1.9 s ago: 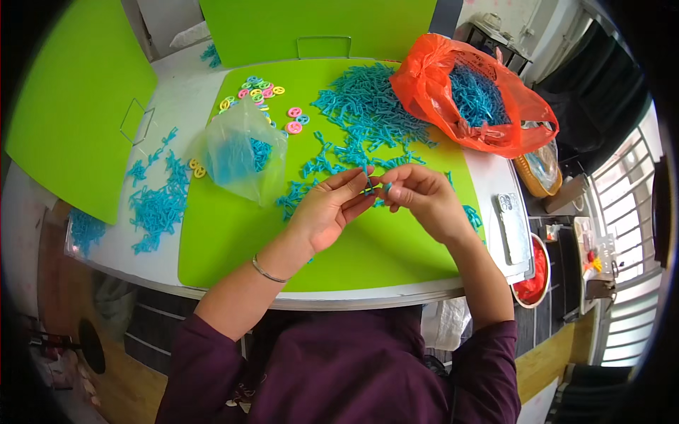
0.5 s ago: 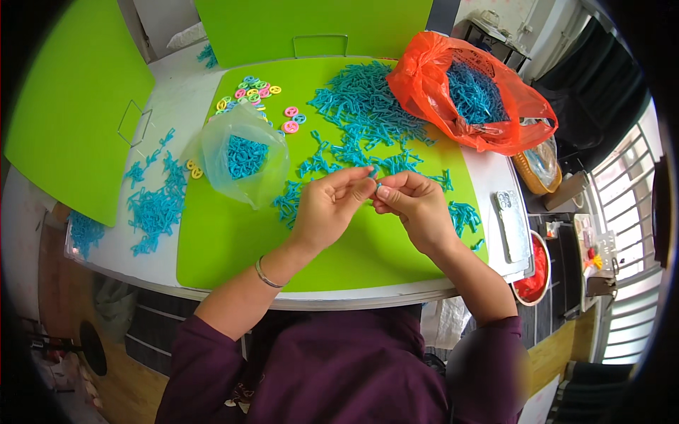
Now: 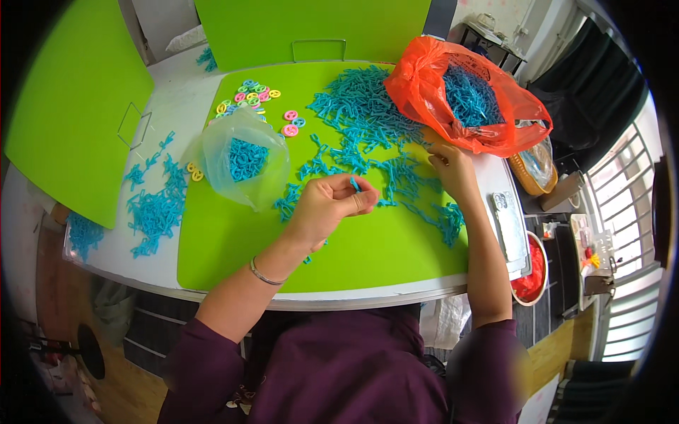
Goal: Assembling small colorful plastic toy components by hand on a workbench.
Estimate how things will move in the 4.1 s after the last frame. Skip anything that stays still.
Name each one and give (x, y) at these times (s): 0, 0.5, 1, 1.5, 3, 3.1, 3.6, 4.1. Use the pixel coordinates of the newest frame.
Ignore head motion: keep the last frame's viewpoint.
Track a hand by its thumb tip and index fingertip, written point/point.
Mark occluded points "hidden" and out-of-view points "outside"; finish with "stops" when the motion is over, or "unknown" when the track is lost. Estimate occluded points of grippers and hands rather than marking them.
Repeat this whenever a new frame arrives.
teal plastic toy frame assembly: (355, 187) (368, 198) (367, 201) (369, 202) (360, 194) (362, 198) (376, 214) (365, 175)
left hand: (371, 195)/(371, 193) (370, 190)/(380, 190) (370, 194)/(380, 193) (370, 194)/(381, 192) (372, 191)/(373, 191) (377, 199)/(376, 197) (379, 207)/(381, 196) (341, 169)/(345, 156)
right hand: (435, 155)/(433, 148) (422, 169)/(423, 163) (432, 171)/(434, 166) (417, 183)/(418, 177) (422, 149)/(423, 142) (417, 153)/(417, 142) (419, 155)/(419, 154) (417, 162)/(418, 156)

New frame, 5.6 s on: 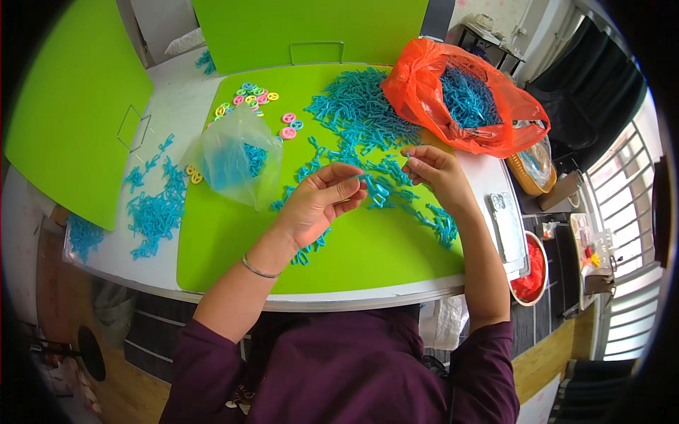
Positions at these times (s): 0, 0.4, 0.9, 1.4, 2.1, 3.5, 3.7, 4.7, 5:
teal plastic toy frame assembly: (376, 190) (378, 193) (380, 198) (380, 205) (370, 214) (397, 185) (377, 187) (369, 195) (366, 195)
small toy axle pin: (405, 155) (402, 165) (394, 187) (386, 187) hidden hidden hidden hidden hidden
left hand: (352, 182)/(356, 173) (355, 184)/(359, 175) (363, 195)/(366, 186) (365, 196)/(368, 188) (365, 195)/(365, 193) (373, 209)/(363, 188) (377, 202)/(371, 190) (362, 192)/(373, 185) (359, 191)/(370, 183)
right hand: (412, 160)/(407, 159) (413, 171)/(402, 170) (402, 187)/(395, 181) (393, 186)/(386, 184) (381, 198)/(378, 196) (410, 175)/(410, 168) (394, 184)/(391, 171) (394, 187)/(397, 179) (392, 188)/(394, 183)

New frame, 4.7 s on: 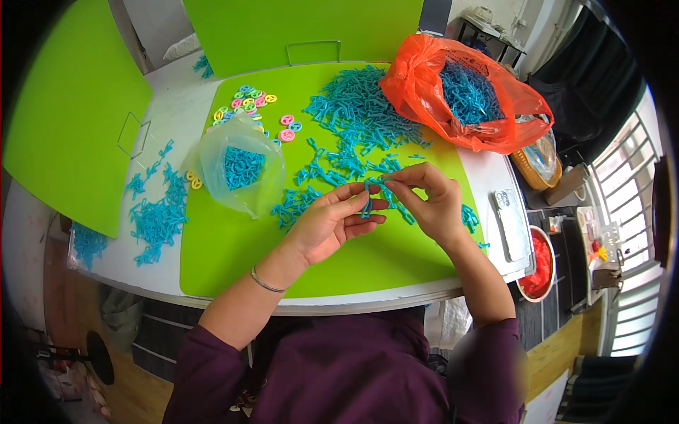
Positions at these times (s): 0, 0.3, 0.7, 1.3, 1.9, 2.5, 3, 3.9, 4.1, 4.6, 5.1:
teal plastic toy frame assembly: (368, 197) (366, 197) (367, 188) (349, 180) (363, 187) (383, 202) (384, 213) (384, 213) (383, 215) (383, 212) (381, 210)
left hand: (361, 194)/(372, 186) (358, 193)/(370, 184) (362, 195)/(371, 185) (342, 175)/(347, 176) (375, 204)/(377, 201) (373, 206)/(373, 204) (374, 207)/(375, 204) (374, 206)/(374, 206) (374, 206)/(375, 206) (373, 206)/(373, 206) (374, 213)/(369, 214)
right hand: (394, 188)/(397, 179) (391, 190)/(393, 184) (382, 193)/(389, 191) (410, 166)/(406, 156) (409, 168)/(411, 165) (394, 199)/(392, 192) (392, 197)/(380, 197) (395, 190)/(384, 189) (395, 191)/(384, 190) (394, 192)/(383, 191) (389, 199)/(382, 199)

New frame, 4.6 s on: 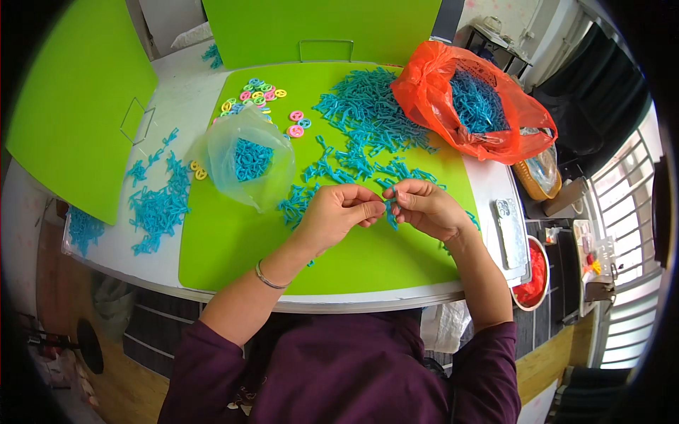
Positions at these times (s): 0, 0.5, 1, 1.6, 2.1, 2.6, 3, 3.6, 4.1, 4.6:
teal plastic toy frame assembly: (390, 213) (388, 211) (385, 213) (375, 190) (304, 131) (349, 162) (343, 161) (357, 173) (373, 187) (370, 186)
left hand: (381, 206)/(381, 206) (381, 213)/(377, 214) (378, 211)/(373, 214) (362, 181)/(369, 182) (293, 132)/(306, 131) (335, 159)/(346, 162) (331, 158)/(341, 158) (345, 170)/(354, 166) (365, 188)/(368, 182) (359, 183)/(365, 177)
right hand: (402, 193)/(392, 192) (397, 200)/(390, 200) (393, 203)/(388, 200) (392, 164)/(384, 169) (343, 158)/(343, 148) (392, 176)/(388, 162) (393, 194)/(391, 184) (388, 196)/(384, 194) (395, 181)/(388, 178) (391, 186)/(383, 182)

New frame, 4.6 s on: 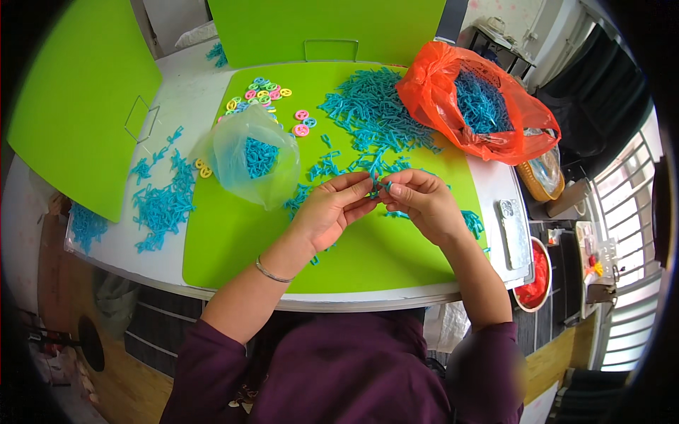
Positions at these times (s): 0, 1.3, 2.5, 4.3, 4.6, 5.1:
teal plastic toy frame assembly: (376, 185) (380, 189) (179, 189) hidden hidden hidden
small teal plastic connector: hidden hidden hidden (399, 177) (385, 181) (382, 186)
left hand: (365, 182)/(371, 176) (370, 188)/(372, 183) (188, 202)/(184, 185) (362, 195)/(374, 190) (364, 198)/(376, 194) (366, 202)/(380, 195)
right hand: (397, 186)/(388, 181) (391, 192)/(384, 190) (439, 179)/(441, 167) (407, 177)/(405, 170) (397, 186)/(397, 177) (396, 192)/(398, 183)

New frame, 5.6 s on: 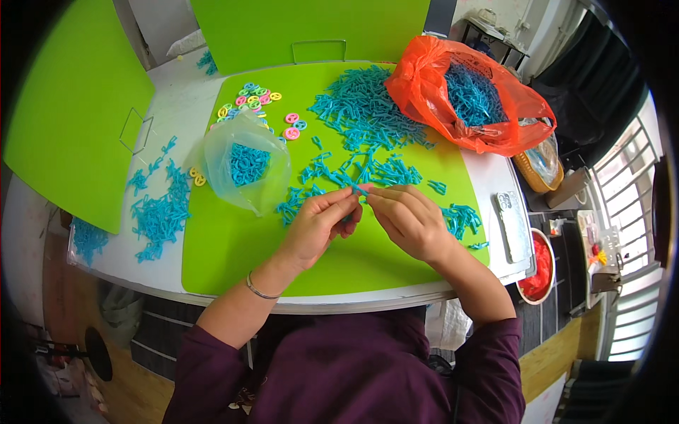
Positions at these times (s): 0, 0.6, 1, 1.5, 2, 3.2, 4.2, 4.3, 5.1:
teal plastic toy frame assembly: (354, 195) (334, 182) (340, 198) (364, 206) (361, 215) (375, 206) (361, 198) (364, 196) (352, 192)
left hand: (350, 196)/(367, 187) (332, 182)/(343, 178) (354, 209)/(354, 195) (362, 216)/(350, 169) (356, 221)/(356, 182) (362, 207)/(362, 209) (364, 204)/(361, 199) (366, 202)/(359, 189) (343, 191)/(353, 190)
right hand: (378, 203)/(378, 198) (373, 198)/(369, 190) (377, 200)/(375, 193) (380, 195)/(375, 195) (370, 208)/(370, 208) (384, 188)/(380, 188) (374, 181)/(369, 188) (377, 178)/(369, 184) (393, 174)/(395, 168)

